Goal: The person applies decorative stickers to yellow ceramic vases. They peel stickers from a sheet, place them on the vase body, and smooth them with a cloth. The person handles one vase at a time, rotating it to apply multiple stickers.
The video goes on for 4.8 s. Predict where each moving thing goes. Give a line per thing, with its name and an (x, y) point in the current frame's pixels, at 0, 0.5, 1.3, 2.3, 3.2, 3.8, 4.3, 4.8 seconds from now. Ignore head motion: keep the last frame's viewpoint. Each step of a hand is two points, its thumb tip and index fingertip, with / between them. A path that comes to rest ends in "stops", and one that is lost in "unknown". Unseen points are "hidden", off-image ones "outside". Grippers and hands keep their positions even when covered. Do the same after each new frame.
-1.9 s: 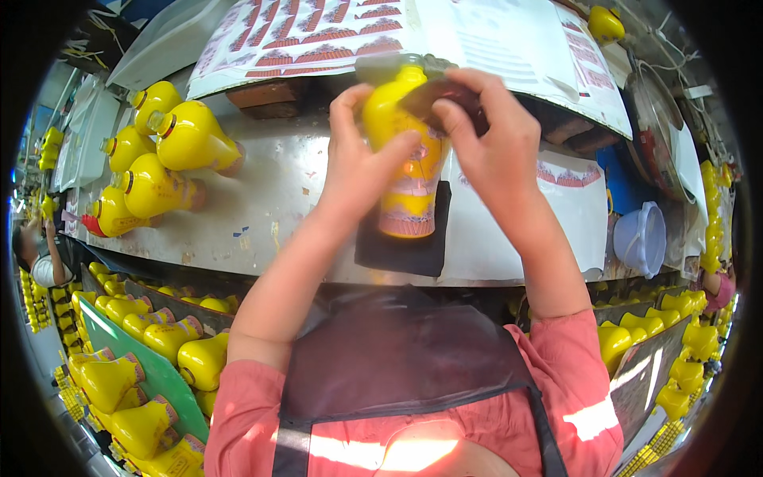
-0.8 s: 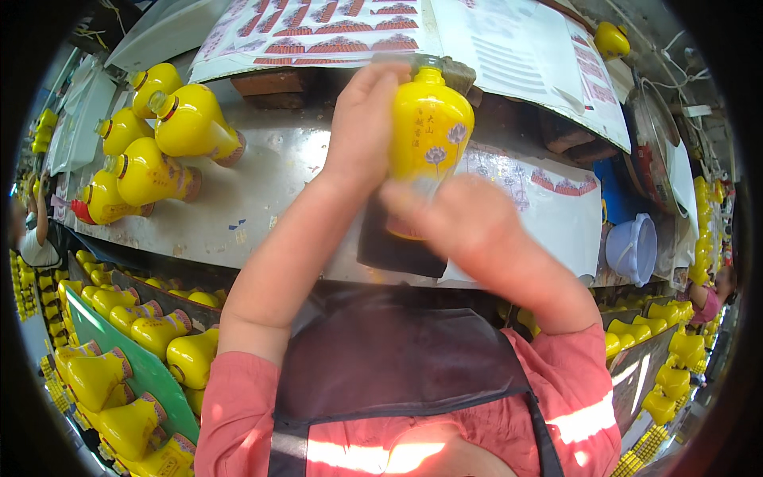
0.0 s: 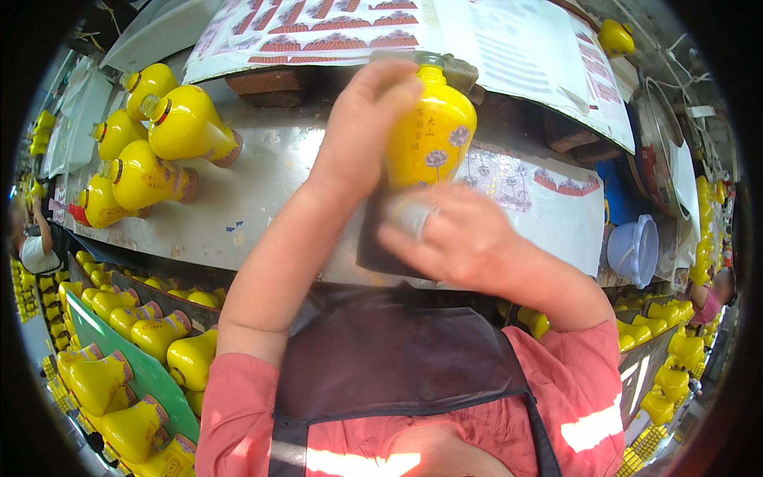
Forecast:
flat brown scraper: (462, 117) (474, 138) (463, 134) (482, 185) (479, 187) (489, 157) (445, 71) (445, 67)
left hand: (409, 86)/(413, 73) (395, 102)/(394, 81) (433, 184)/(368, 103) (424, 221)/(393, 144) (421, 224)/(400, 160) (419, 123)/(393, 80) (437, 108)/(412, 78) (401, 83)/(408, 78)
right hand: (409, 233)/(403, 224) (481, 143)/(497, 122) (469, 135)/(478, 112) (472, 194)/(485, 182) (483, 191)/(491, 173) (491, 146)/(494, 122) (447, 66)/(439, 42) (454, 71)/(448, 49)

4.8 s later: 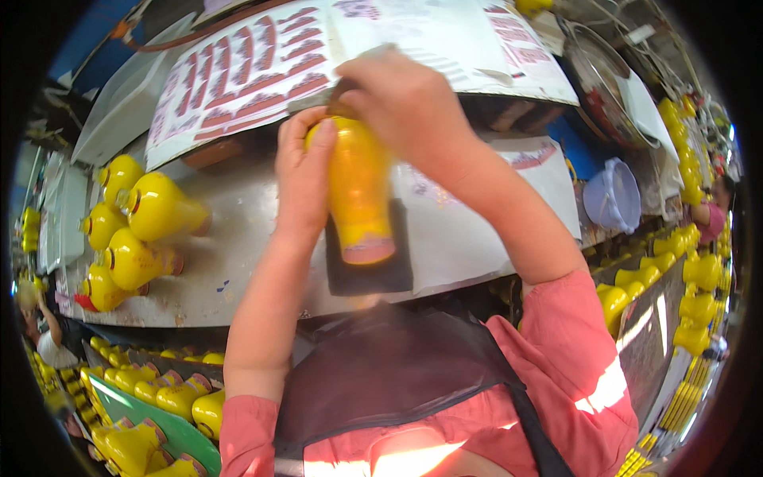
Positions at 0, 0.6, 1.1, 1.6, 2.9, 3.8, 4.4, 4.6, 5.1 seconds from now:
flat brown scraper: (347, 98) (499, 174) (522, 126) (516, 106) (531, 121) (535, 228) (467, 235) (442, 201) (422, 160)
thin dark red sticker strip: hidden hidden (510, 57) hidden (527, 68) (491, 184) (384, 184) (365, 140) (355, 118)
left hand: (321, 123)/(329, 115) (300, 128)/(323, 115) (296, 136)/(318, 120) (316, 142)/(325, 127) (458, 176)/(465, 143) (477, 196)/(475, 196) (363, 198)/(357, 198) (332, 146)/(329, 150) (332, 119)/(329, 124)
right hand: (357, 98)/(345, 81) (487, 112)/(477, 123) (521, 81)/(522, 73) (504, 51)/(509, 51) (528, 79)/(530, 82) (522, 177)/(519, 168) (402, 179)/(407, 191) (386, 140)/(395, 153) (371, 111)/(387, 123)

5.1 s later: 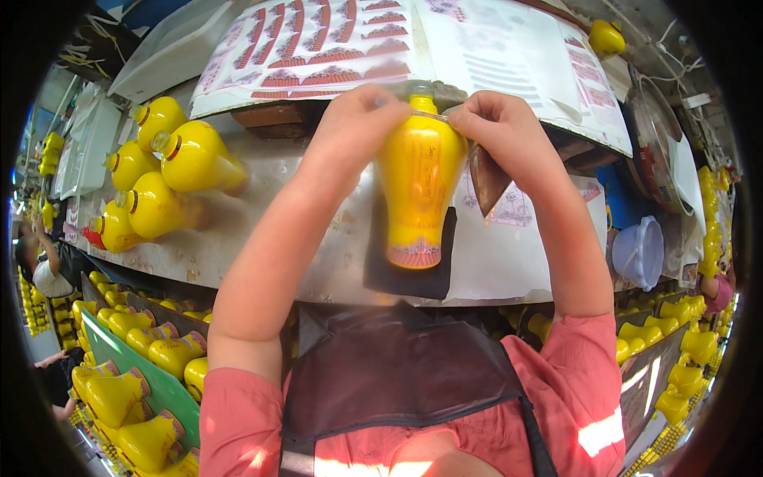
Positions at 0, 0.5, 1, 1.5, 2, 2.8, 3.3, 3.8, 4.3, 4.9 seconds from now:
yellow ceramic vase: (421, 176) (433, 212) (433, 214) (434, 214) (435, 220) (433, 227) (441, 230) (443, 237) (431, 234) (426, 235)
flat brown scraper: (488, 175) (505, 239) (503, 236) (504, 242) (512, 251) (516, 265) (514, 271) (514, 274) (505, 272) (503, 285)
thin dark red sticker strip: (429, 116) (448, 166) (453, 162) (450, 170) (448, 176) (452, 190) (453, 195) (455, 202) (443, 198) (453, 202)
left hand: (408, 111)/(403, 115) (420, 160)/(411, 160) (425, 154)/(418, 151) (422, 157)/(417, 155) (424, 166)/(421, 162) (419, 166)/(419, 160) (403, 180)/(409, 161) (412, 205)/(426, 172) (442, 155)/(443, 129) (431, 207)/(440, 151)
right hand: (451, 114)/(462, 129) (478, 166)/(485, 174) (480, 162)/(484, 165) (477, 168)/(481, 171) (471, 181)/(463, 159) (471, 195)/(466, 164) (473, 205)/(470, 165) (472, 210)/(469, 169) (463, 200)/(466, 178) (475, 206)/(477, 208)

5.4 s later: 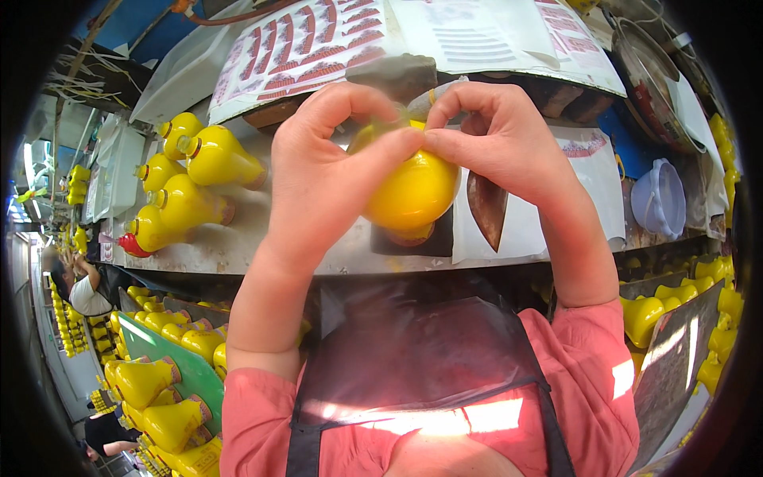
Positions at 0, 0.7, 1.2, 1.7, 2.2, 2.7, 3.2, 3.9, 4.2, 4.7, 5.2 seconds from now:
yellow ceramic vase: (409, 185) (406, 180) (390, 170) (387, 166) (389, 162) (389, 163) (388, 159) (386, 160) (388, 159) stops
flat brown scraper: (486, 203) (477, 218) (467, 186) (464, 172) (456, 170) (456, 169) (446, 169) (443, 169) (446, 165) (458, 169) (461, 165)
thin dark red sticker strip: hidden hidden (380, 136) (378, 131) (377, 128) (376, 124) (375, 119) (376, 116) (379, 115) stops
left hand: (404, 144)/(387, 115) (407, 142)/(393, 124) (356, 125)/(361, 89) (365, 140)/(357, 96) (376, 129)/(353, 97) (364, 133)/(355, 94) (361, 126)/(361, 84) (366, 122)/(364, 77) stops
right hand: (429, 134)/(435, 134) (432, 141)/(437, 137) (410, 124)/(408, 115) (396, 118)/(401, 116) (392, 112)/(396, 108) (392, 112)/(396, 109) (390, 101)/(393, 93) (392, 99)/(395, 93) (390, 101)/(398, 93) (394, 100)/(401, 99) (394, 107)/(400, 106)

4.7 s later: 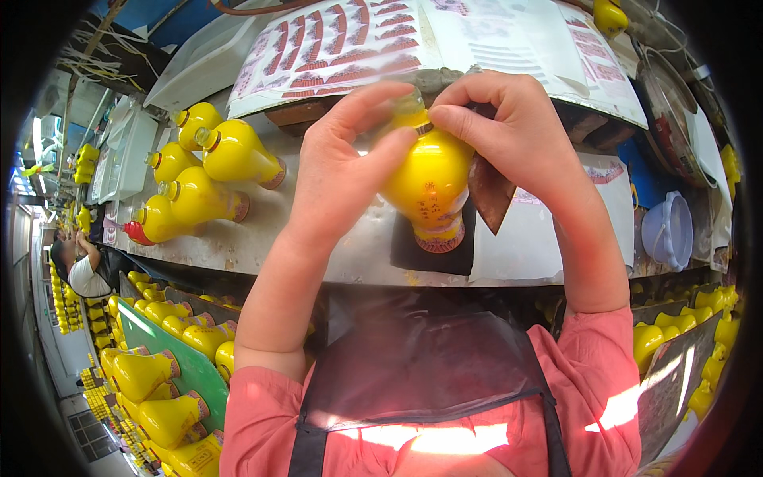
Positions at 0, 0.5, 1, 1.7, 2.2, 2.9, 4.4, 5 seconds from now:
yellow ceramic vase: (427, 175) (428, 178) (429, 180) (429, 180) (427, 179) (428, 172) (447, 201) (433, 190)
flat brown scraper: (491, 193) (493, 189) (495, 190) (498, 190) (491, 193) (500, 197) hidden (488, 278)
thin dark red sticker strip: (423, 129) (421, 131) (425, 134) (420, 139) (413, 132) (419, 129) (444, 178) (431, 163)
left hand: (409, 136)/(407, 92) (409, 137)/(405, 89) (412, 137)/(408, 90) (401, 135)/(404, 88) (400, 121)/(404, 79) (389, 104)/(412, 85) (432, 170)/(419, 148) (404, 153)/(400, 123)
right hand: (436, 117)/(440, 116) (433, 124)/(438, 122) (433, 122)/(436, 123) (440, 126)/(443, 125) (437, 116)/(452, 106) (466, 105)/(459, 94) (454, 225)/(442, 215) (458, 204)/(451, 189)

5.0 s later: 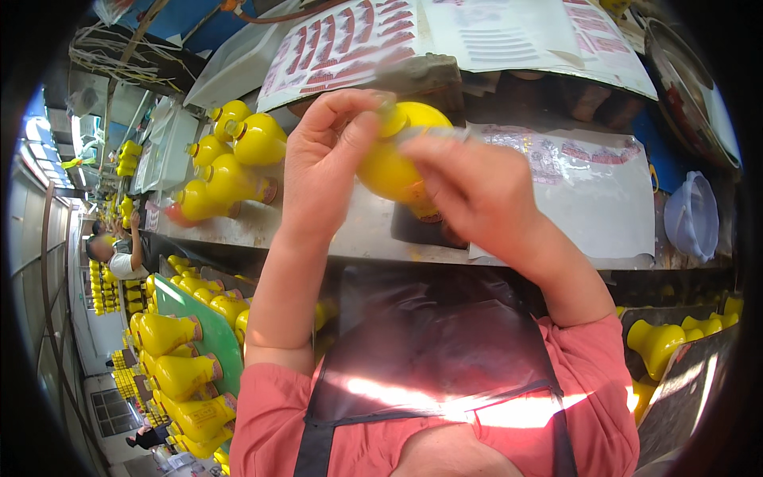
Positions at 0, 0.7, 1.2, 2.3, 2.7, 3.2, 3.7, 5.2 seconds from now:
flat brown scraper: (455, 235) (486, 183) (474, 190) (480, 187) (461, 238) (475, 193) (476, 188) (485, 209)
left hand: (373, 124)/(369, 100) (386, 143)/(377, 100) (386, 128)/(377, 104) (389, 126)/(383, 100) (379, 119)/(373, 102) (388, 132)/(379, 96) (386, 136)/(383, 93) (394, 127)/(388, 108)
right hand: (425, 165)/(407, 148) (407, 127)/(406, 111) (428, 97)/(423, 86) (416, 119)/(414, 116) (423, 160)/(396, 148) (418, 113)/(414, 100) (406, 120)/(414, 104) (443, 135)/(425, 120)

